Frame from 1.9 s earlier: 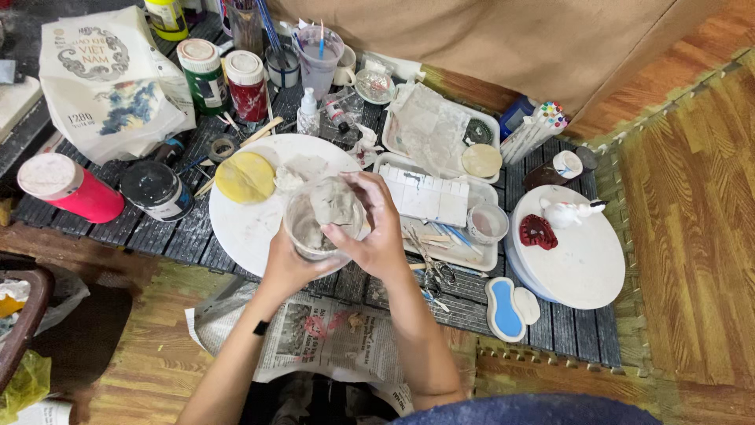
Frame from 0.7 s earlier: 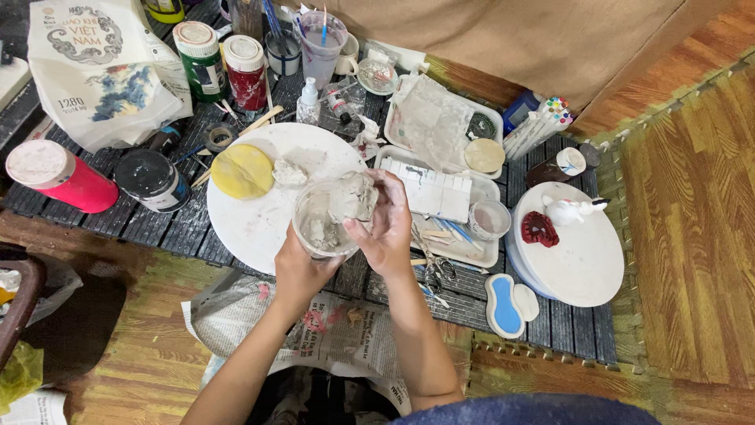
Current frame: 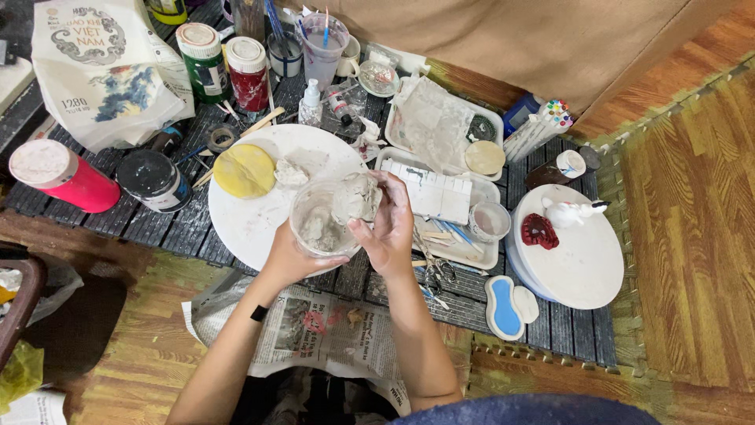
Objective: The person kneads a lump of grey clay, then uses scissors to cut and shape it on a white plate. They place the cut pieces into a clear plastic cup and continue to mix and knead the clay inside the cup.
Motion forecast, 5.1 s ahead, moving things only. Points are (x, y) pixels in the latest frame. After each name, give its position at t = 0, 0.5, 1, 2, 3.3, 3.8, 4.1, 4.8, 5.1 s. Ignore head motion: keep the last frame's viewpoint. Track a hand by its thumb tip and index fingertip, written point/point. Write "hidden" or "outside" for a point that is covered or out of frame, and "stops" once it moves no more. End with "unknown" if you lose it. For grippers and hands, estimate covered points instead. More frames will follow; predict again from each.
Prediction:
lump of grey clay: (356, 199) (394, 196) (360, 205) (322, 171) (309, 186) (318, 199) (311, 200) (323, 201) (324, 200)
clear plastic cup with clay scraps: (324, 221) (330, 214) (377, 221) stops
metal scissors: (433, 264) (433, 264) (433, 264) (431, 261) (339, 250) (336, 238) (320, 251) (329, 263) (340, 270)
left hand: (345, 260)/(326, 204) (347, 244)/(318, 200) (346, 235)/(333, 173) (330, 194)/(311, 139) (321, 197)/(306, 156) (331, 200)/(321, 169) (330, 196)/(319, 173) (342, 213)/(332, 176) (346, 217)/(338, 187)
right hand: (351, 223)/(377, 172) (386, 217)/(410, 172) (350, 226)/(387, 185) (443, 282)/(450, 259) (333, 271)/(314, 260) (347, 254)/(302, 258) (293, 280)/(278, 265) (307, 275)/(307, 290) (323, 276)/(329, 297)

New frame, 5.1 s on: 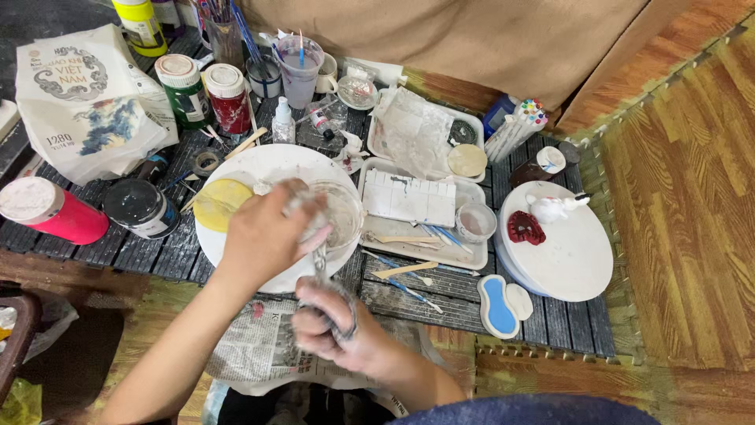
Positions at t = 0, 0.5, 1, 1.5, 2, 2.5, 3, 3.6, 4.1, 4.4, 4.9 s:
lump of grey clay: (304, 213) (291, 202) (309, 219) (306, 214) (289, 199) (335, 215) (333, 212) (277, 194) (275, 218) (271, 227) (314, 186)
metal scissors: (323, 279) (335, 263) (328, 262) (324, 260) (343, 268) (434, 275) (433, 271) (405, 250) (410, 253) (430, 260) (372, 258)
left hand: (328, 227)/(317, 199) (295, 196)/(287, 170) (294, 200)/(309, 190) (288, 202)/(300, 187) (292, 191)/(283, 169) (344, 215)/(343, 190) (324, 217)/(340, 188) (262, 173)/(280, 167) (281, 231)/(283, 197) (248, 202)/(287, 216) (311, 175)/(322, 165)
right hand: (307, 285)/(315, 306) (351, 264)/(318, 297) (324, 290)/(307, 286) (317, 269)/(308, 294) (329, 294)/(326, 294) (420, 294)/(436, 267) (423, 289)/(443, 250) (409, 269)/(423, 244) (412, 271)/(421, 251) (420, 287)/(410, 266) (362, 281)/(353, 276)

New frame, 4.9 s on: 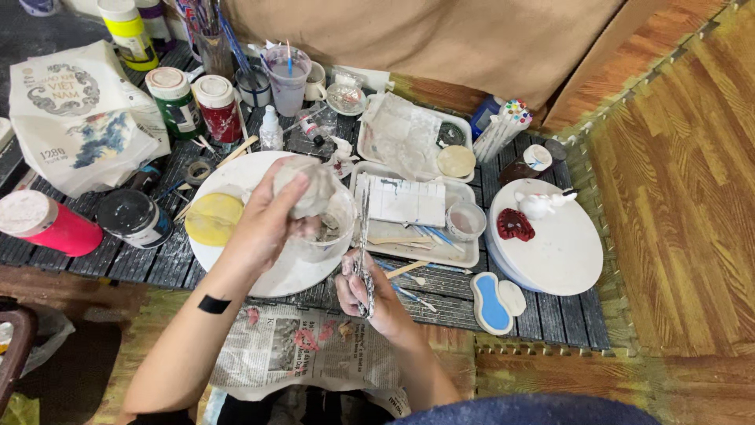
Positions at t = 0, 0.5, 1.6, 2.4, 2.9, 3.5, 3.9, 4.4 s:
lump of grey clay: (304, 188) (325, 179) (293, 203) (295, 201) (307, 202) (319, 206) (291, 194) (239, 263)
metal scissors: (363, 257) (380, 251) (311, 261) (321, 261) (327, 254) (332, 264) (332, 253) (376, 294)
left hand: (301, 177)/(312, 167) (325, 175)/(326, 157) (301, 192)/(283, 180) (286, 183)/(285, 172) (313, 191)/(300, 176) (335, 216)/(320, 177) (298, 195)/(286, 166) (262, 266)/(238, 249)
right hand: (354, 280)/(346, 275) (383, 277)/(350, 267) (297, 270)/(291, 290) (325, 274)/(303, 288) (311, 266)/(305, 274) (318, 266)/(310, 281) (344, 262)/(308, 282) (359, 318)/(352, 297)

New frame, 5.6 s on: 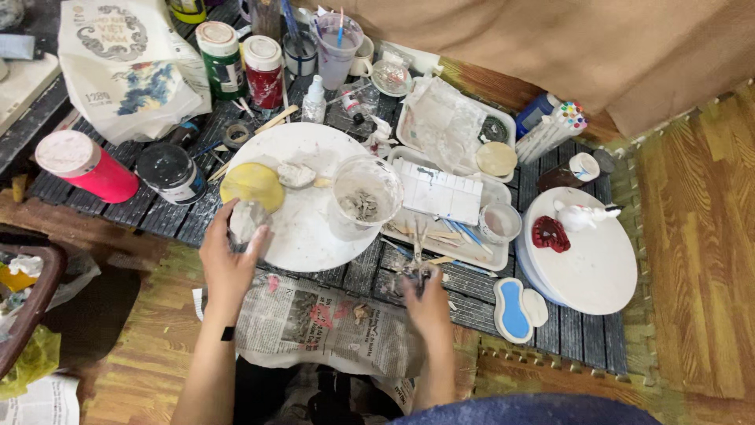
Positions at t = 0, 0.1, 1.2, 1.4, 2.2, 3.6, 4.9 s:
lump of grey clay: (248, 222) (251, 230) (295, 246) (296, 246) (294, 234) (299, 229) (309, 234)
metal scissors: (418, 260) (419, 259) (318, 297) (314, 290) (317, 269) (320, 274) (326, 280)
left hand: (262, 229)/(234, 202) (265, 239)/(241, 209) (289, 244)/(293, 231) (301, 248)/(280, 230) (300, 239)/(285, 215) (308, 241)/(290, 211) (310, 242)/(299, 216)
right hand: (403, 281)/(421, 269) (409, 281)/(424, 269) (305, 327)/(310, 300) (298, 316)/(304, 273) (309, 299)/(310, 288) (303, 295)/(298, 287) (314, 312)/(304, 289)

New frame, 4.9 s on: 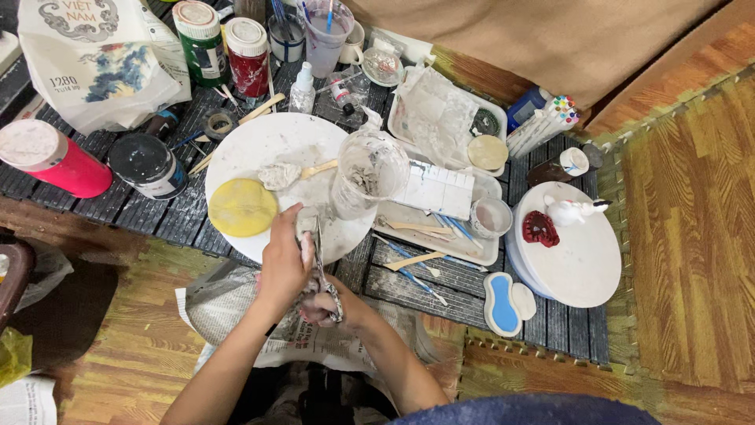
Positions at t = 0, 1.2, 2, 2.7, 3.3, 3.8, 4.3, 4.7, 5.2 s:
lump of grey clay: (307, 226) (287, 219) (293, 223) (288, 223) (298, 237) (289, 229) (291, 223) (300, 222) (293, 221)
metal scissors: (322, 272) (314, 263) (314, 262) (308, 267) (324, 261) (309, 265) (320, 260) (317, 262) (311, 258)
left hand: (308, 233)/(297, 206) (293, 219)/(279, 196) (299, 221)/(287, 198) (291, 219)/(289, 203) (313, 239)/(303, 217) (284, 207)/(292, 208) (303, 216)/(290, 203) (309, 226)/(297, 196) (289, 206)/(294, 207)
right hand: (310, 303)/(298, 280) (307, 289)/(300, 282) (292, 277)/(301, 281) (286, 292)/(294, 291) (311, 280)/(309, 287) (280, 289)/(304, 248) (309, 288)/(305, 271) (296, 278)/(300, 275) (300, 282)/(297, 259)

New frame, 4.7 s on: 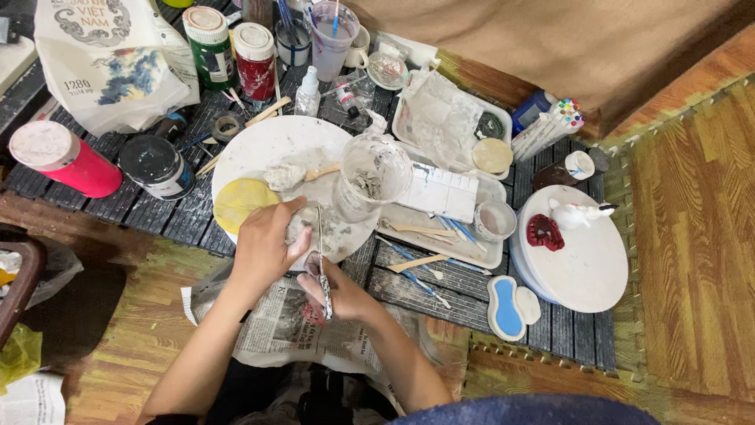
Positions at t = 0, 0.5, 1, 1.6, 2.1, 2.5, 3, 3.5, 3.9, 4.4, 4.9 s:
lump of grey clay: (303, 224) (297, 223) (300, 217) (304, 220) (291, 215) (293, 220) (282, 214) (285, 220) (297, 225) stops
left hand: (313, 228)/(301, 199) (293, 208)/(298, 210) (303, 223)/(298, 189) (313, 233)/(302, 192) (296, 212)/(293, 199) (306, 232)/(293, 205) (297, 227)/(270, 193) (285, 217)/(284, 194) (301, 234)/(295, 198) (292, 228)/(292, 193) (292, 214)/(284, 199)
right hand: (300, 280)/(304, 277) (303, 284)/(301, 261) (304, 284)/(304, 275) (307, 287)/(314, 280) (308, 291)/(306, 268) (306, 290)/(305, 282) (294, 280)/(300, 273) (293, 291)/(299, 284) (291, 292)/(303, 254) (298, 296)/(321, 255) (291, 273)/(296, 270)

